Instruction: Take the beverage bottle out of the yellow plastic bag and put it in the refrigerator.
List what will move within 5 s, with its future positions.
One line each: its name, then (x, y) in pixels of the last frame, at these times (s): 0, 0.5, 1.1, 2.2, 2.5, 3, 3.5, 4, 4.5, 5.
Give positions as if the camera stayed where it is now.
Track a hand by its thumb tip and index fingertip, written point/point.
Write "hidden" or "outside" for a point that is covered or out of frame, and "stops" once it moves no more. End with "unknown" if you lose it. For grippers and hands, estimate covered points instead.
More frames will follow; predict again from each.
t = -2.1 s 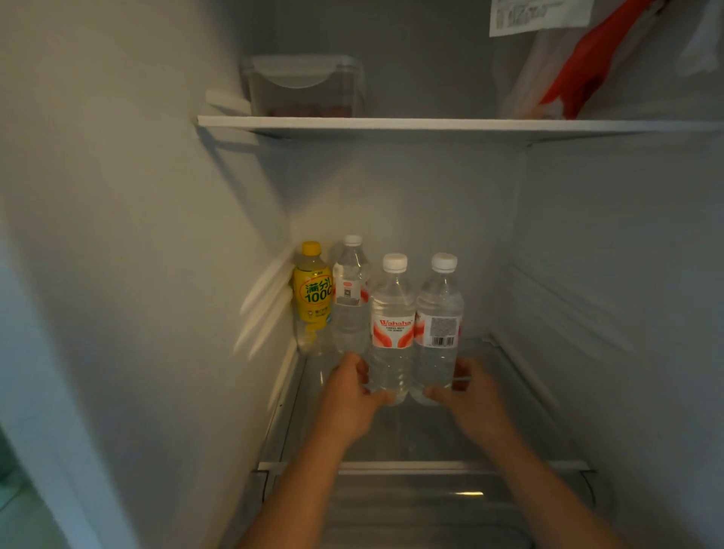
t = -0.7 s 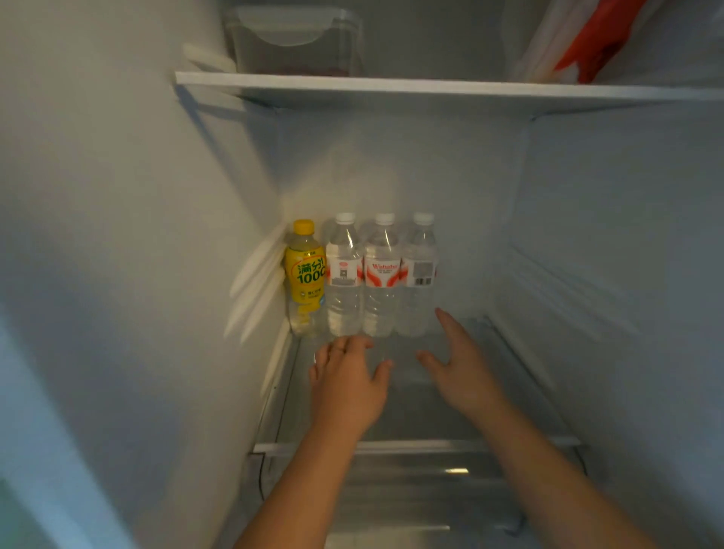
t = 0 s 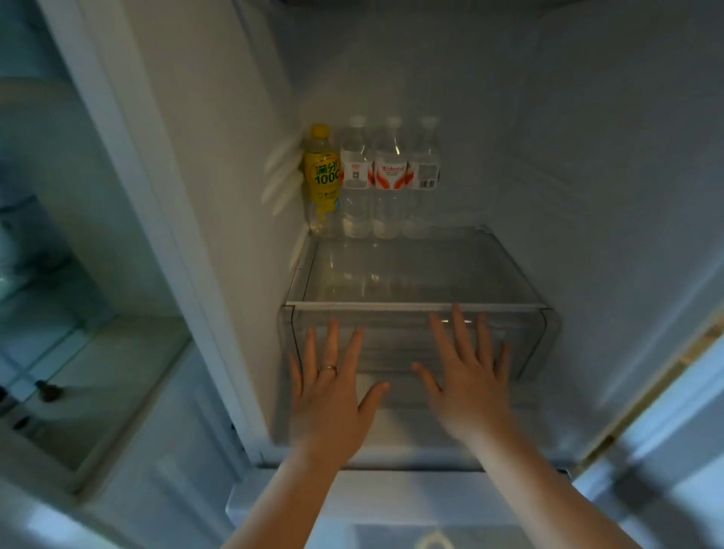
left hand: (385, 380)/(355, 323) outside/(292, 531) outside unknown
right hand: (420, 362)/(437, 310) (386, 521)/(396, 442) outside unknown

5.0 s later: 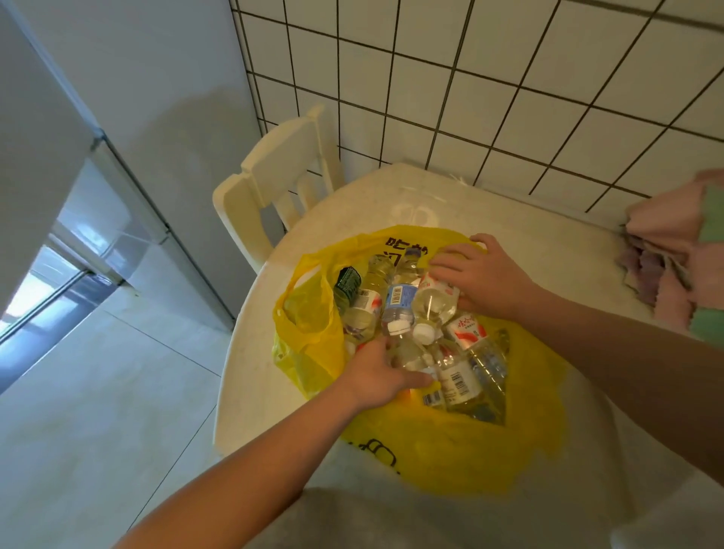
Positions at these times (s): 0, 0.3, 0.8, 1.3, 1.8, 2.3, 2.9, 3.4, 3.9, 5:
clear Wahaha water bottle with red and white label: (414, 362) (402, 362) (381, 333) (312, 399) outside outside outside outside outside outside
clear Wahaha water bottle with red and white label: (436, 301) (432, 286) (497, 272) (507, 325) (247, 529) outside outside outside outside outside
left hand: (434, 382)/(412, 347) (418, 378)/(398, 344) (397, 339)/(368, 287) (307, 353)/(277, 299) outside/(66, 459) outside outside outside outside outside
right hand: (453, 302)/(436, 275) (446, 309)/(438, 265) (478, 295)/(512, 268) (526, 309)/(516, 303) (254, 500)/(248, 445) outside outside outside outside outside

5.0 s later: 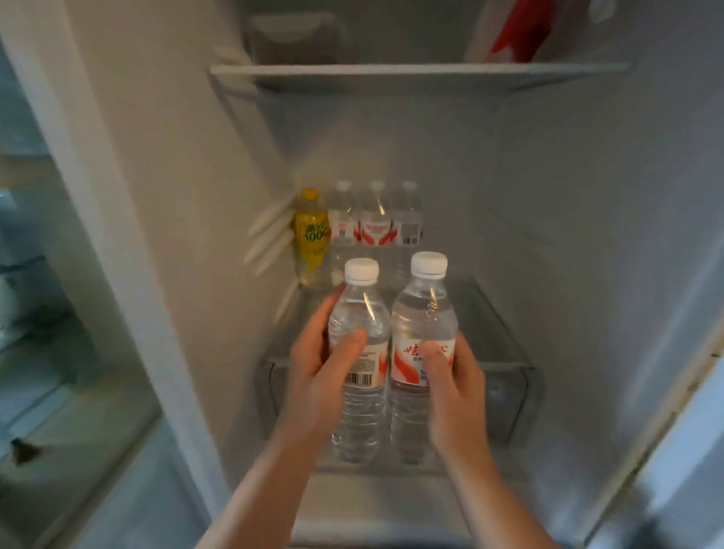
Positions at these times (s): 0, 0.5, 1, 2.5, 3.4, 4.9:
clear Wahaha water bottle with red and white label: (360, 362) (387, 285) (381, 292) (306, 254) stops
clear Wahaha water bottle with red and white label: (422, 360) (432, 278) (421, 286) (439, 240) stops
left hand: (363, 330)/(352, 291) (386, 251)/(380, 222) (395, 297)/(373, 261) (321, 290)/(303, 288) (343, 325)/(330, 310) outside
right hand: (423, 349)/(409, 333) (432, 261)/(430, 247) (401, 302)/(420, 269) (425, 281)/(441, 269) (406, 314)/(419, 284) outside

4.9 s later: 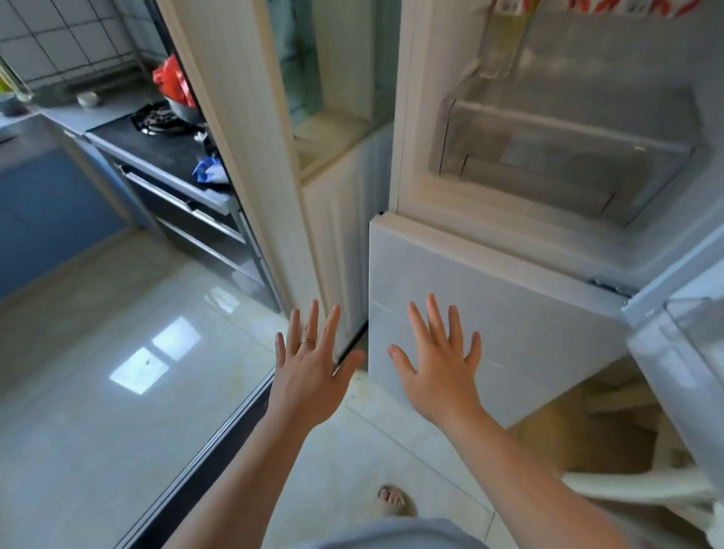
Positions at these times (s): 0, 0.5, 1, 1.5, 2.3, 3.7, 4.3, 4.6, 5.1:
left hand: (358, 348)/(335, 301) outside/(320, 527) outside outside outside outside outside outside unknown
right hand: (394, 341)/(414, 298) outside/(426, 541) outside outside unknown

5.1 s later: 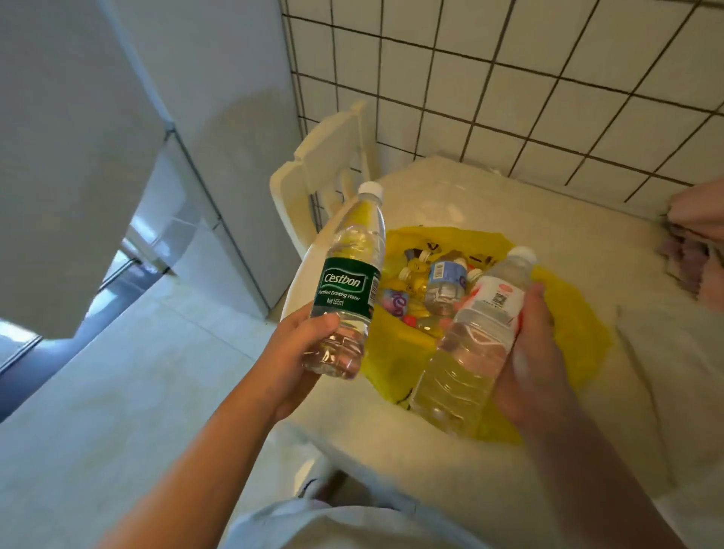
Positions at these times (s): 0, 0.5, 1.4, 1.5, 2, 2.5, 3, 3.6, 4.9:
C'estbon water bottle with green label: (348, 284) (211, 434) outside outside outside outside outside outside outside
clear water bottle with white and red label: (475, 342) (346, 425) outside outside outside outside outside outside outside
left hand: (350, 328)/(358, 316) (245, 492)/(249, 418) outside outside outside outside outside outside outside
right hand: (533, 281)/(475, 278) (346, 365)/(313, 391) outside outside outside outside outside outside outside

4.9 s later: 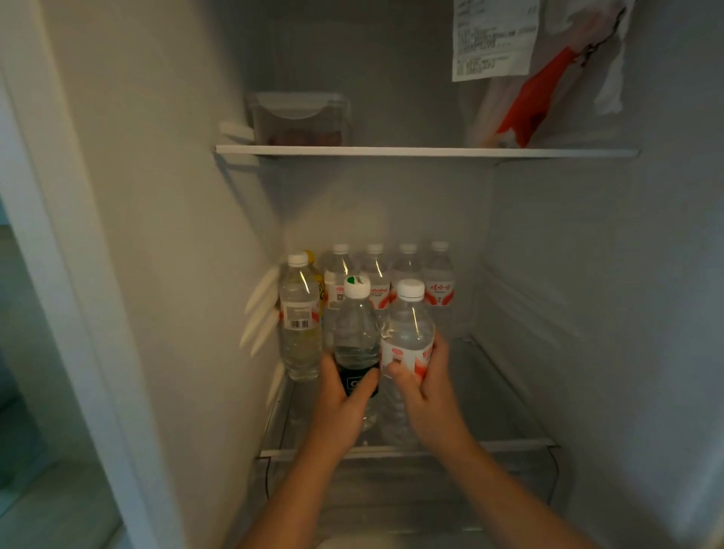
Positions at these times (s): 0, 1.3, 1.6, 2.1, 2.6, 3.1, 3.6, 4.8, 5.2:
C'estbon water bottle with green label: (358, 353) (337, 317) (337, 315) (337, 315) (337, 315) (337, 315) (337, 315) hidden hidden
clear water bottle with white and red label: (406, 360) (375, 312) (375, 312) (375, 312) (375, 312) (375, 312) hidden hidden hidden
left hand: (377, 370)/(354, 334) (334, 367)/(336, 372) (343, 370)/(343, 379) (364, 478)/(353, 440) outside outside unknown
right hand: (391, 363)/(414, 322) (364, 361)/(387, 355) (368, 373)/(383, 354) (406, 454)/(415, 418) outside outside unknown

